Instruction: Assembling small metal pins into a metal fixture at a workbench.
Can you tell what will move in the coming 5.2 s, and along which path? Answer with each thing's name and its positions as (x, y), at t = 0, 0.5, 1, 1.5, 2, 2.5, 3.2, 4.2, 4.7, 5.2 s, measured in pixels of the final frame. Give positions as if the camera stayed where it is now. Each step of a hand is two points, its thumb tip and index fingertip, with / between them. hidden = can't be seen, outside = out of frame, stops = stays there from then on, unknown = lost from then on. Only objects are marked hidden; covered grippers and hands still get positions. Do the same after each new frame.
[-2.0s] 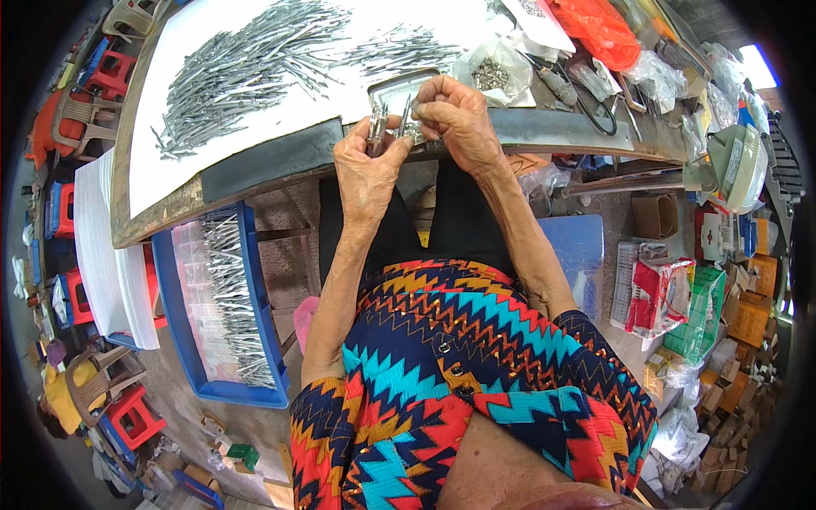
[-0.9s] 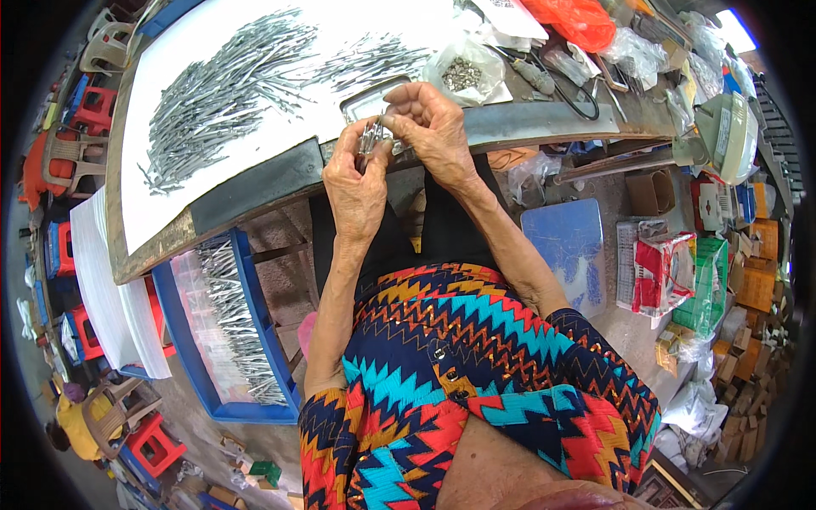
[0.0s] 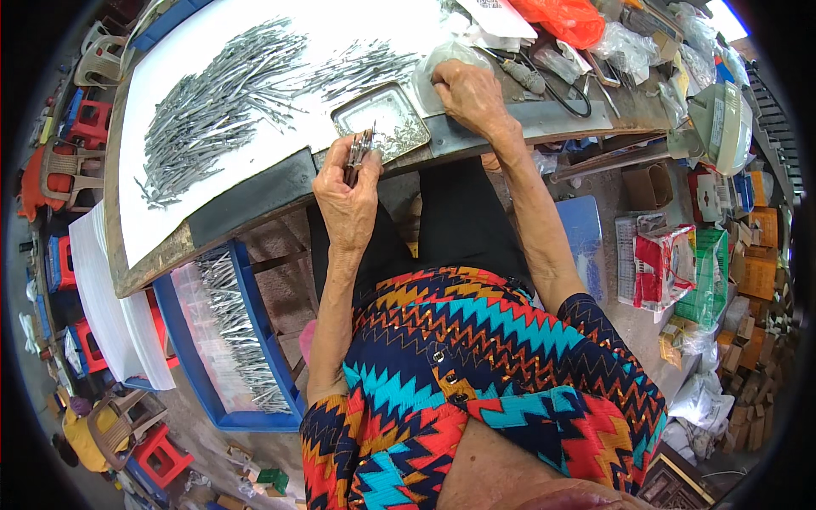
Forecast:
bunch of metal pins: (358, 153) (346, 152) (341, 145) (347, 146) (352, 148) (346, 150) (359, 145) (364, 141) (351, 138) (350, 141)
left hand: (375, 154)/(369, 137) (367, 154)/(363, 135) (365, 146)/(361, 131) (369, 144)/(368, 133) (374, 146)/(371, 134) (370, 148)/(373, 135) (377, 139)/(376, 129) (388, 132)/(386, 121) (378, 134)/(376, 123) (375, 135)/(373, 124)
right hand: (442, 84)/(445, 82) (446, 81)/(449, 79) (445, 94)/(447, 91) (384, 131)/(384, 121) (383, 132)/(384, 121) (387, 134)/(386, 106) (389, 122)/(387, 102) (389, 104)/(389, 101) (390, 104)/(378, 107) (383, 112)/(378, 104)

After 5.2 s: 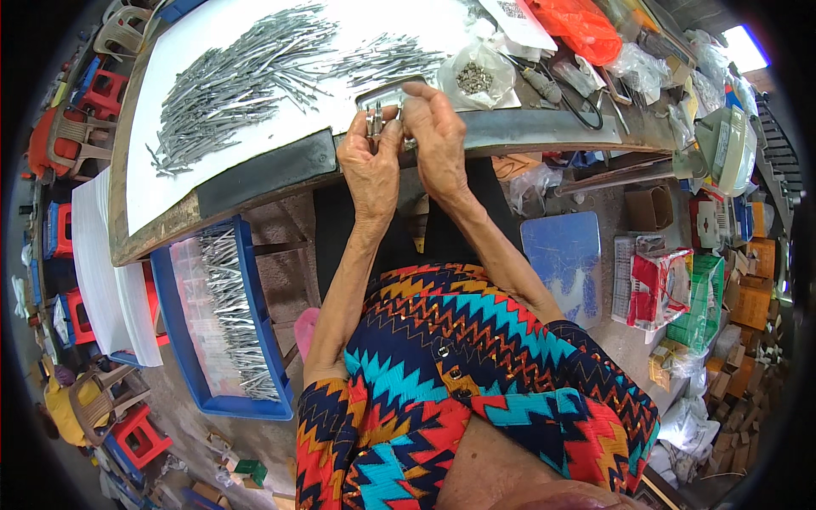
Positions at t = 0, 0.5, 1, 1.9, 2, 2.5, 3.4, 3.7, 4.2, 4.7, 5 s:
bunch of metal pins: (374, 125) (388, 130) (390, 131) (411, 142) (413, 142) (393, 135) (261, 288) (221, 348) (253, 394) (258, 392) (262, 386)
left hand: (399, 121)/(398, 111) (401, 127)/(394, 125) (413, 132)/(403, 128) (425, 144)/(418, 131) (426, 142)/(421, 132) (419, 131)/(414, 119) (253, 263)/(262, 249) (213, 332)/(214, 322) (246, 382)/(245, 374) (256, 380)/(251, 378) (258, 381)/(246, 387)
right hand: (410, 100)/(404, 93) (415, 109)/(411, 94) (420, 116)/(419, 94) (433, 113)/(429, 88) (433, 112)/(429, 89) (429, 107)/(421, 91) (398, 231)/(390, 229) (396, 225)/(390, 225) stops

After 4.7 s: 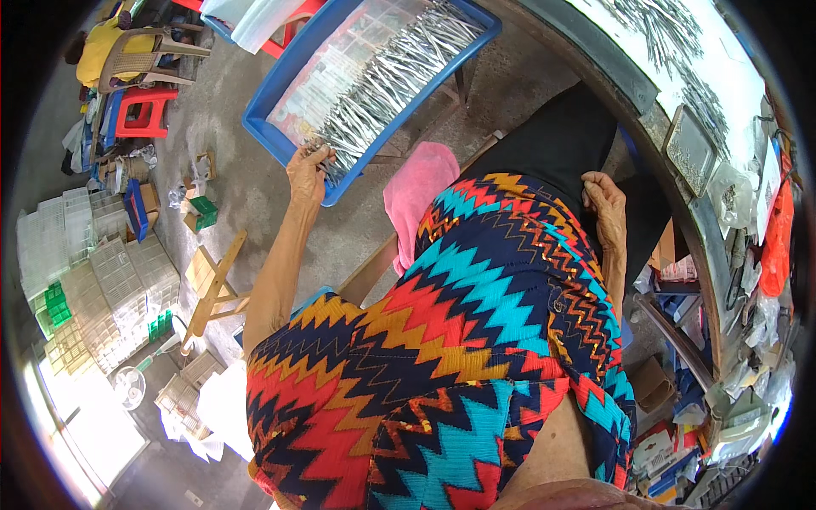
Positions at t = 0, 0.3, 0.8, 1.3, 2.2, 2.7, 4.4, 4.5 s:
left hand: (324, 148)/(320, 142) (324, 151)/(305, 145) (312, 151)/(299, 133) (313, 141)/(310, 127) (304, 123)/(297, 112) (556, 94)/(566, 88) (704, 107)/(704, 102) (706, 108)/(706, 104)

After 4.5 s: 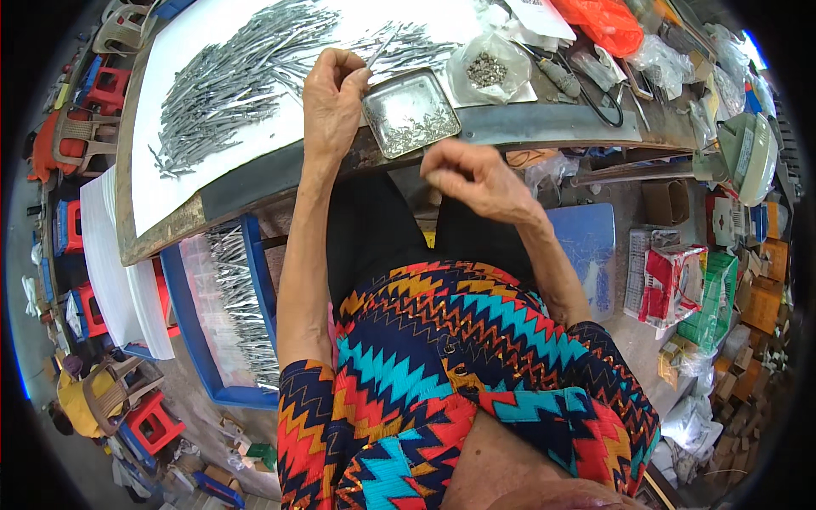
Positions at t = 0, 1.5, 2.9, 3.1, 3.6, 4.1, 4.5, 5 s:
single metal pin: (380, 48) (389, 107) (407, 116) (401, 110) (399, 121) (413, 119) stops
left hand: (371, 71)/(368, 67) (389, 126)/(393, 113) (406, 128)/(410, 120) (404, 127)/(404, 119) (401, 127)/(397, 108) (408, 127)/(416, 112) (419, 130)/(422, 113) (411, 131)/(415, 116)
right hand: (435, 179)/(432, 177) (422, 103)/(426, 101) (414, 95)/(420, 87) (443, 86)/(444, 80) (496, 81)/(495, 68) (477, 83)/(484, 75) (465, 76)/(473, 72) (477, 84)/(479, 76)

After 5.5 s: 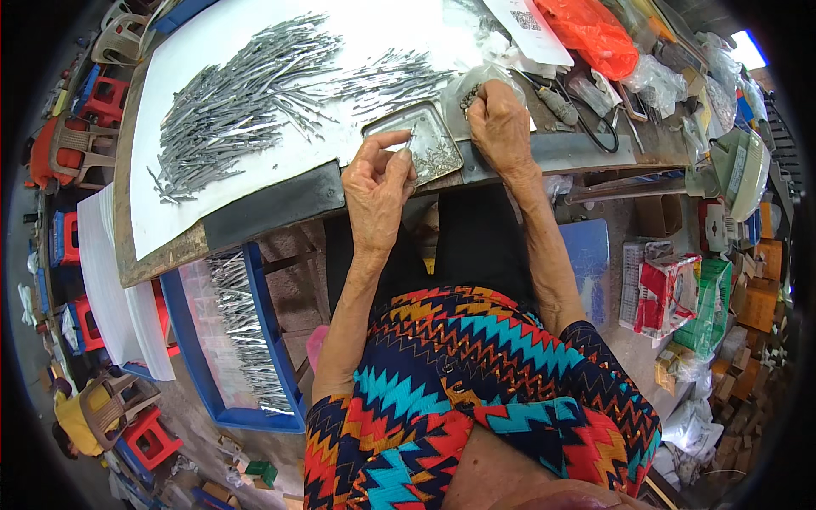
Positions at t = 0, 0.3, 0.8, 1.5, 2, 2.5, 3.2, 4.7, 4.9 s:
single metal pin: (409, 140) (406, 142) (406, 145) (407, 148) (408, 151) (412, 150) (399, 146) (382, 149) (374, 157)
right hand: (481, 100)/(485, 98) (462, 118)/(466, 113) (421, 145)/(426, 129) (417, 149)/(422, 134) (418, 149)/(420, 116) (422, 145)/(424, 116) (412, 138)/(415, 117) (433, 133)/(426, 121) (417, 138)/(415, 133)

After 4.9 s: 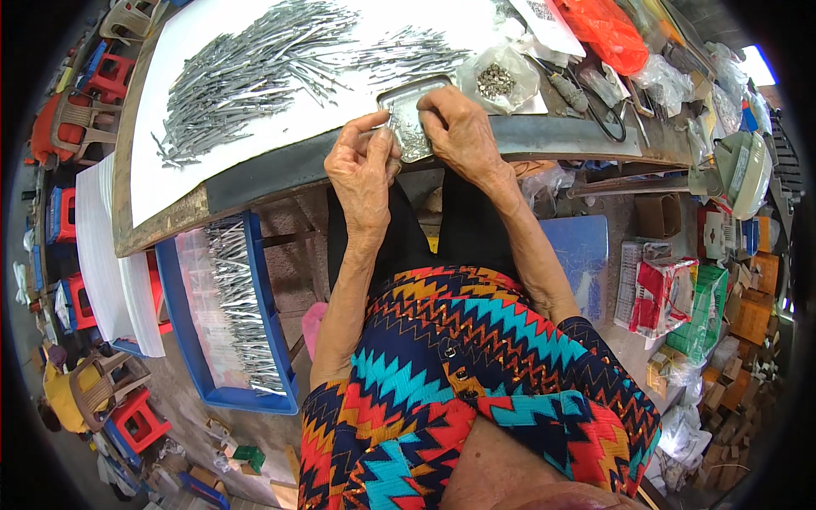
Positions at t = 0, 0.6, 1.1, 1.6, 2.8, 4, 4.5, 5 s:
single metal pin: (389, 124) (385, 129) (385, 127) (408, 105) (421, 107) (416, 111) (418, 109) (424, 111)
left hand: (390, 131)/(389, 117) (385, 136)/(386, 120) (386, 135)/(386, 120) (406, 112)/(407, 98) (417, 119)/(418, 106) stops
right hand: (431, 111)/(429, 106) (412, 118)/(421, 115) (417, 124)/(421, 112) (424, 117)/(424, 121) (434, 108)/(433, 101) (424, 110)/(430, 87) (425, 104)/(424, 93) (438, 91)/(431, 84)

